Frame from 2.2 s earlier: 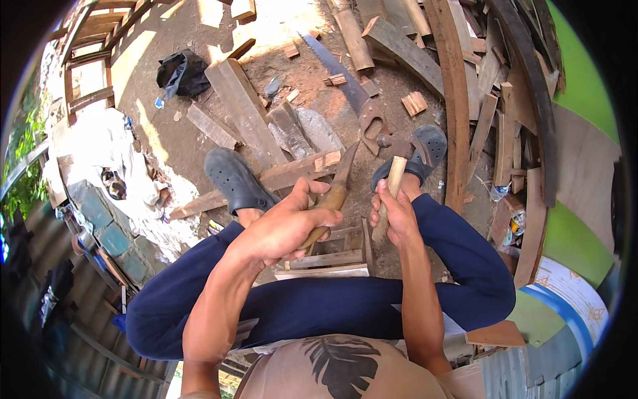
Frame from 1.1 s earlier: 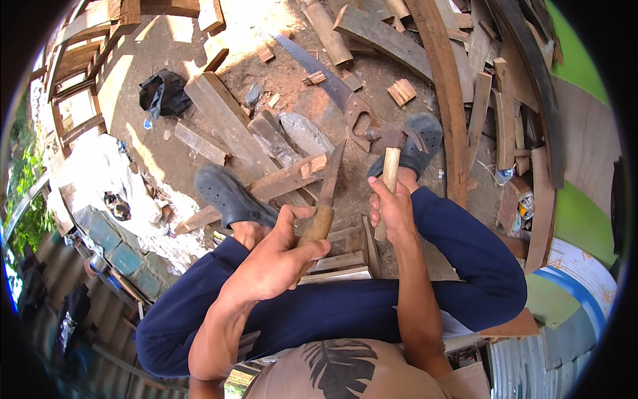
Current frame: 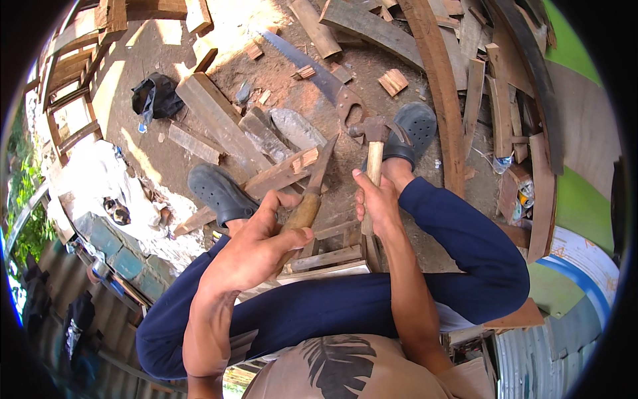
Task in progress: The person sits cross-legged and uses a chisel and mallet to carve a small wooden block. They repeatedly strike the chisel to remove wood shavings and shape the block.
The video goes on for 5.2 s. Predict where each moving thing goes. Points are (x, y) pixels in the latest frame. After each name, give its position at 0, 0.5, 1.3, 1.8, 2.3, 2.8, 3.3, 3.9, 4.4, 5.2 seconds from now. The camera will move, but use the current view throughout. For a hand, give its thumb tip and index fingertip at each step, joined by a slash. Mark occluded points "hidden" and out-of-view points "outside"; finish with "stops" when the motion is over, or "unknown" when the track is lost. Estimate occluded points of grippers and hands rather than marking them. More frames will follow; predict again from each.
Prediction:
machete with wooden handle: (315, 187) (317, 190) (310, 182) (305, 187) (308, 185) (307, 185) (308, 180) (309, 185) (309, 185) (300, 190)
claw hammer with wooden handle: (374, 163) (362, 151) (359, 145) (355, 146) (353, 146) (370, 152) (374, 162) (403, 160) (356, 162) (407, 158)
left hand: (307, 232)/(295, 209) (316, 238)/(303, 214) (309, 226)/(298, 205) (287, 232)/(280, 206) (292, 235)/(284, 210) (295, 225)/(284, 207) (295, 220)/(285, 204) (302, 223)/(291, 207) (303, 224)/(291, 209) (303, 233)/(296, 199)
right hand: (353, 171)/(358, 180) (335, 159)/(347, 161) (335, 152)/(346, 157) (330, 157)/(341, 158) (329, 155)/(340, 159) (349, 160)/(357, 169) (355, 172)/(362, 180) (375, 163)/(379, 173) (343, 184)/(351, 187) (384, 166)/(387, 175)

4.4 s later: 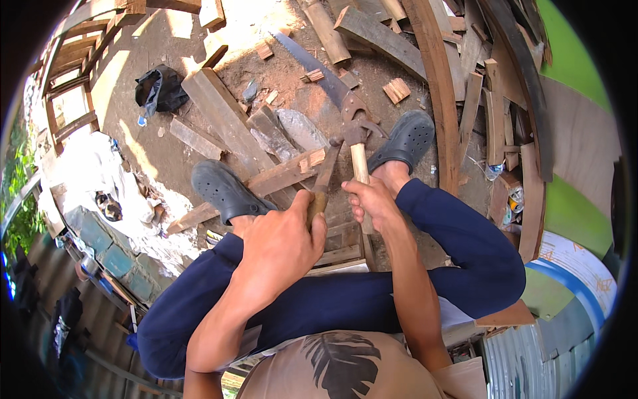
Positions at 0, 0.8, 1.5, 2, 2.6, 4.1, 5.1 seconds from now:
machete with wooden handle: (322, 183) (317, 185) (324, 180) (319, 181) (320, 180) (306, 180) hidden
claw hammer with wooden handle: (360, 165) (410, 162) (381, 163) (356, 174) (404, 157) (383, 159) (365, 149)
left hand: (315, 220)/(303, 205) (319, 227)/(312, 195) (311, 218)/(277, 222) (312, 217)/(279, 226) (319, 217)/(287, 226) (305, 218)/(276, 226) (286, 202)/(285, 193)
right hand: (347, 185)/(355, 188) (389, 168)/(390, 177) (358, 172)/(362, 179) (343, 189)/(350, 194) (383, 167)/(386, 175) (366, 173)/(370, 179) (343, 160)/(346, 163)

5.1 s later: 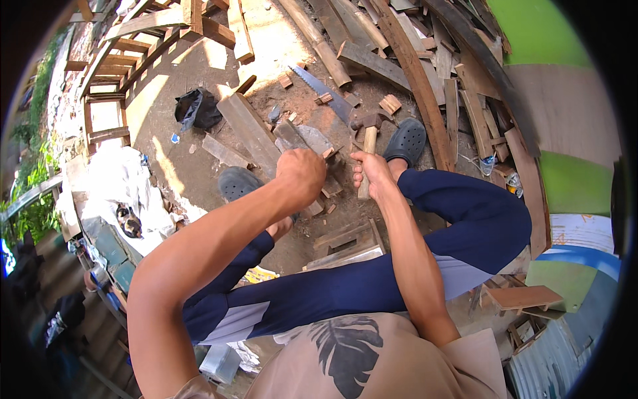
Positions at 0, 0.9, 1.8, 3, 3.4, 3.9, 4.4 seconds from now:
machete with wooden handle: hidden (324, 172) (338, 188) (311, 180) stops
claw hammer with wooden handle: (369, 146) (397, 149) (383, 166) (370, 175) (358, 174) (381, 159) (387, 154)
left hand: (307, 183)/(306, 178) (322, 207)/(311, 206) (351, 225)/(350, 234) (279, 213)/(278, 210) (312, 205)/(289, 202) (284, 198)/(282, 195) (283, 201)/(284, 198)
right hand: (352, 155)/(355, 159) (378, 160)/(382, 166) (370, 182)/(377, 189) (356, 191)/(363, 195) (348, 193)/(355, 196) (364, 172)/(371, 178) (372, 168)/(377, 175)

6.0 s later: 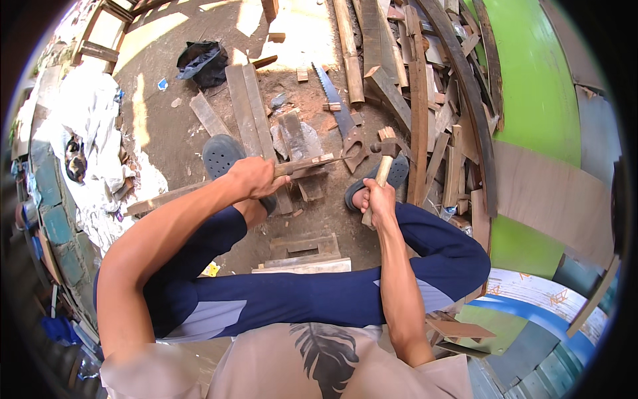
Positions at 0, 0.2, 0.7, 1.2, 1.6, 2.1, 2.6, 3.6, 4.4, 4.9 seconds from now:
machete with wooden handle: (304, 166) (313, 174) (329, 177) (336, 175) (337, 175) (337, 184) (333, 189) (338, 194) (326, 155) (359, 179)
claw hammer with wooden handle: (382, 173) (351, 187) (373, 169) (372, 172) (364, 174) (360, 175) (339, 170) (342, 187) stops
wooden beam with notched end: (211, 188) (211, 188) (211, 188) (211, 188) (211, 188) (211, 188) (211, 188) (244, 184) (244, 182) (253, 194)
left hand: (286, 181)/(263, 176) (304, 192)/(280, 185) (328, 201)/(305, 190) (340, 198)/(315, 199) (340, 197)/(317, 200) (343, 208)/(322, 199) (341, 216)/(322, 197) (289, 190)/(278, 159) (292, 189)/(281, 169) (293, 202)/(285, 173)
right hand: (361, 182)/(364, 189) (338, 197)/(340, 200) (354, 173)/(355, 178) (348, 177)/(347, 180) (341, 179)/(343, 183) (348, 182)/(344, 185) (329, 180)/(326, 183) (337, 197)/(334, 205) (318, 194)/(332, 184) (347, 196)/(351, 198)

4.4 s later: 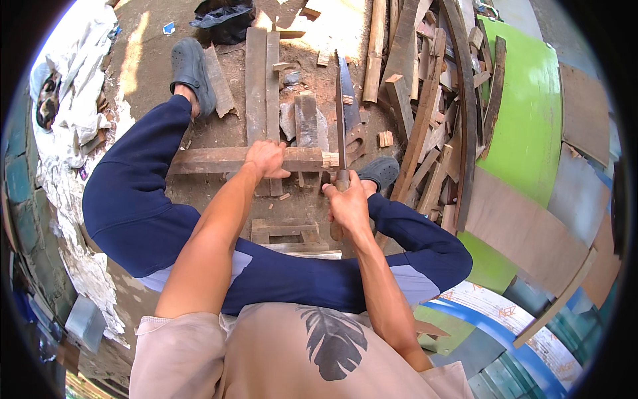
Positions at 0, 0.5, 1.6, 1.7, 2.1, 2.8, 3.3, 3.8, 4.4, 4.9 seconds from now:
machete with wooden handle: (341, 150) (360, 178) (360, 170) (359, 170) (363, 165) (360, 156) (362, 158) (357, 159) (360, 161) (365, 159)
wooden beam with notched end: (249, 160) (245, 173) (244, 173) (240, 173) (245, 184) (246, 160) (249, 144) (247, 135) (252, 143) (252, 145)
left hand: (286, 174)/(278, 151) (284, 187)/(282, 156) (296, 175)/(277, 156) (293, 180)/(272, 161) (292, 196)/(279, 175) (299, 169)/(285, 138) (278, 156)/(276, 129) (280, 146)/(271, 126) (279, 155)/(271, 131) (279, 157)/(272, 133)
right hand: (327, 187)/(338, 178) (346, 192)/(348, 194) (349, 186)/(347, 188) (348, 186)/(347, 188) (349, 183)/(348, 185) (351, 178)/(354, 180) (353, 178)/(360, 178) (349, 182)/(347, 183) (348, 178)/(348, 182) (343, 177)/(343, 180)

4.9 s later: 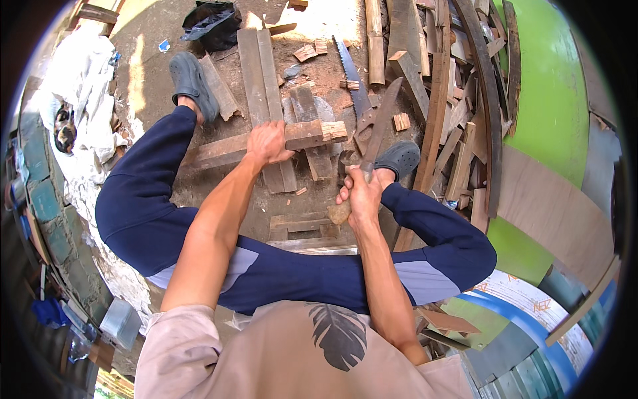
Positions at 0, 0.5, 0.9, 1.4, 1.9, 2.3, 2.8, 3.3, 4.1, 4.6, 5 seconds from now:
machete with wooden handle: (373, 146) (381, 147) (389, 144) (393, 145) (396, 147) (382, 143) (348, 160) (337, 155) (334, 155) (347, 150) (345, 149)
right hand: (350, 167)/(351, 170) (346, 167)/(349, 169) (348, 164)/(351, 166) (358, 163)/(360, 166) (365, 160)/(367, 163) (347, 161)/(350, 163) (333, 169)/(335, 170) (324, 171)/(328, 173) (320, 171)/(322, 171) (333, 165)/(336, 165) (329, 163)/(332, 165)

